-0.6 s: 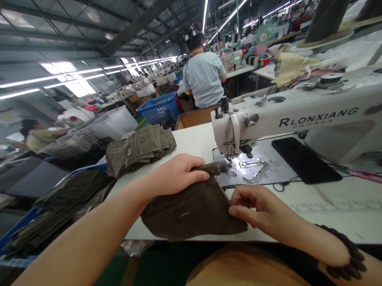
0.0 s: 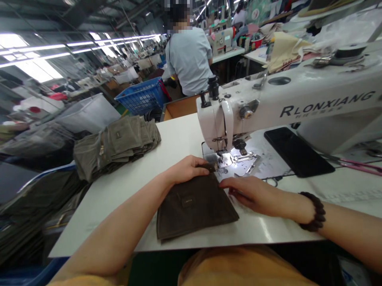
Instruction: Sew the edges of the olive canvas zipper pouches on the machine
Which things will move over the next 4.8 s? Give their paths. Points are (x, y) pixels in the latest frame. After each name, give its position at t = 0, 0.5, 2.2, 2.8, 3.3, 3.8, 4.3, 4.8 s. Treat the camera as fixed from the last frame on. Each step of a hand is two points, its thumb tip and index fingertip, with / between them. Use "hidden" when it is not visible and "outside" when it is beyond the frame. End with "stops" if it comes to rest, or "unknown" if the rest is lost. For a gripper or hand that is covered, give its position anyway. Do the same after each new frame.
olive canvas zipper pouch: (194, 203) (197, 202) (204, 180) (204, 181) (204, 180) (204, 179) (204, 174) (193, 167)
left hand: (210, 173)/(211, 176) (213, 174)/(215, 175) (214, 154)/(217, 149) (215, 154)/(218, 153) (215, 154)/(218, 154) (215, 154)/(218, 154) (214, 149)/(217, 149) (222, 182)/(220, 167)
right hand: (236, 195)/(220, 188) (231, 201)/(229, 200) (230, 179)/(225, 179) (229, 179)/(225, 180) (227, 177)/(224, 178) (229, 178)/(223, 178) (228, 172)/(223, 171) (246, 178)/(237, 169)

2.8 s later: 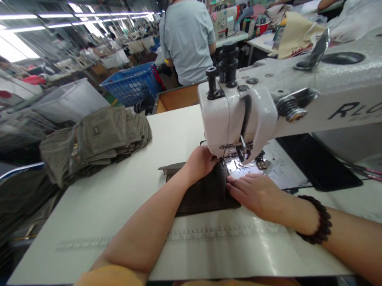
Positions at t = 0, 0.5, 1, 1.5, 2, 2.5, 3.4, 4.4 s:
olive canvas zipper pouch: (204, 191) (203, 189) (203, 189) (203, 180) (191, 174) (193, 173) (195, 176) (195, 176)
left hand: (217, 157)/(220, 156) (217, 157)/(220, 157) (217, 157)/(221, 156) (215, 150)/(218, 150) (226, 195)/(224, 175) (220, 184)/(229, 182) (233, 198)/(235, 193) (232, 198)/(235, 196)
right hand: (235, 191)/(229, 190) (233, 189)/(227, 188) (235, 190)/(227, 188) (233, 181)/(227, 178) (255, 188)/(245, 178) (235, 178)/(237, 173) (242, 205)/(247, 206) (242, 196)/(242, 195)

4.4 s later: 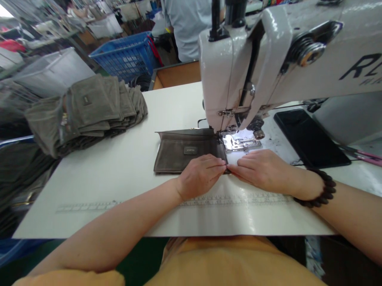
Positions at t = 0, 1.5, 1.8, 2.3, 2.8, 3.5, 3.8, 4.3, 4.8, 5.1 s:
olive canvas zipper pouch: (190, 151) (187, 130) (186, 127) (186, 129) (208, 197) (208, 184) (207, 189) (207, 189) (208, 186) (205, 180)
left hand: (224, 172)/(227, 170) (215, 152)/(219, 149) (215, 147)/(218, 145) (213, 146)/(216, 145) (217, 161)/(217, 160) (212, 219)/(223, 207) (226, 237)/(240, 227) (233, 245)/(237, 229) (227, 248)/(237, 224) (224, 244)/(236, 222)
right hand: (234, 171)/(234, 171) (232, 160)/(225, 154) (232, 160)/(225, 154) (231, 160)/(225, 154) (232, 160)/(222, 152) (254, 236)/(244, 226) (254, 249)/(246, 239) (258, 254)/(250, 251) (261, 251)/(243, 234) (260, 252)/(238, 233)

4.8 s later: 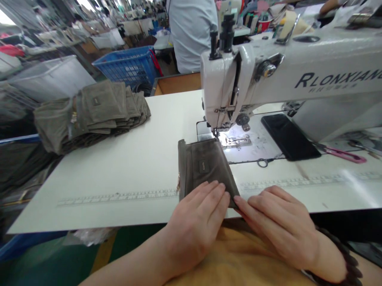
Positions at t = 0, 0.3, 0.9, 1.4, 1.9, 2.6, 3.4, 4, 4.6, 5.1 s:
olive canvas zipper pouch: (206, 169) (203, 167) (201, 152) (198, 137) (195, 128) (193, 124) (187, 159) (189, 159) (189, 157) (188, 153)
left hand: (222, 214)/(230, 198) (220, 214)/(229, 200) (215, 180)/(222, 175) (211, 161)/(216, 157) (209, 152)/(214, 146) (209, 144)/(212, 142) (219, 168)/(216, 159) (218, 175)/(218, 159) (215, 173)/(221, 162) (214, 167)/(219, 156)
right hand: (249, 215)/(235, 203) (248, 219)/(231, 208) (232, 186)/(229, 189) (224, 167)/(224, 169) (219, 159)/(219, 150) (219, 157)/(219, 152) (227, 157)/(221, 157) (235, 169)/(224, 164) (234, 165)/(225, 162) (229, 158)/(226, 162)

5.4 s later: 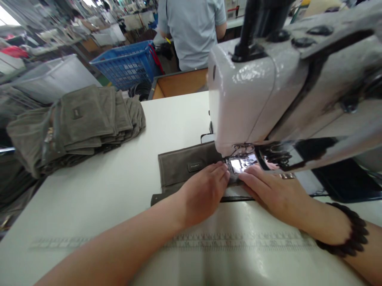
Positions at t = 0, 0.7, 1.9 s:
olive canvas zipper pouch: (191, 170) (191, 160) (190, 156)
left hand: (225, 187)/(230, 177) (220, 176)/(231, 167) (222, 175)/(228, 168)
right hand: (250, 180)/(240, 177) (245, 180)/(248, 180) (244, 170)/(232, 169)

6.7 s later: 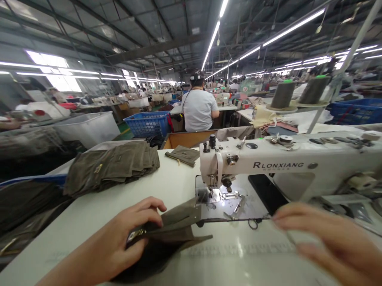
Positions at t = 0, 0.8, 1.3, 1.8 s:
olive canvas zipper pouch: (164, 238) (178, 278) (176, 264) (180, 260)
left hand: (140, 239)/(159, 231) (163, 272)/(177, 232) (188, 232)/(191, 224) (194, 219)/(193, 221)
right hand: (266, 261)/(251, 234) outside (206, 248)/(217, 266) (207, 246)/(220, 266)

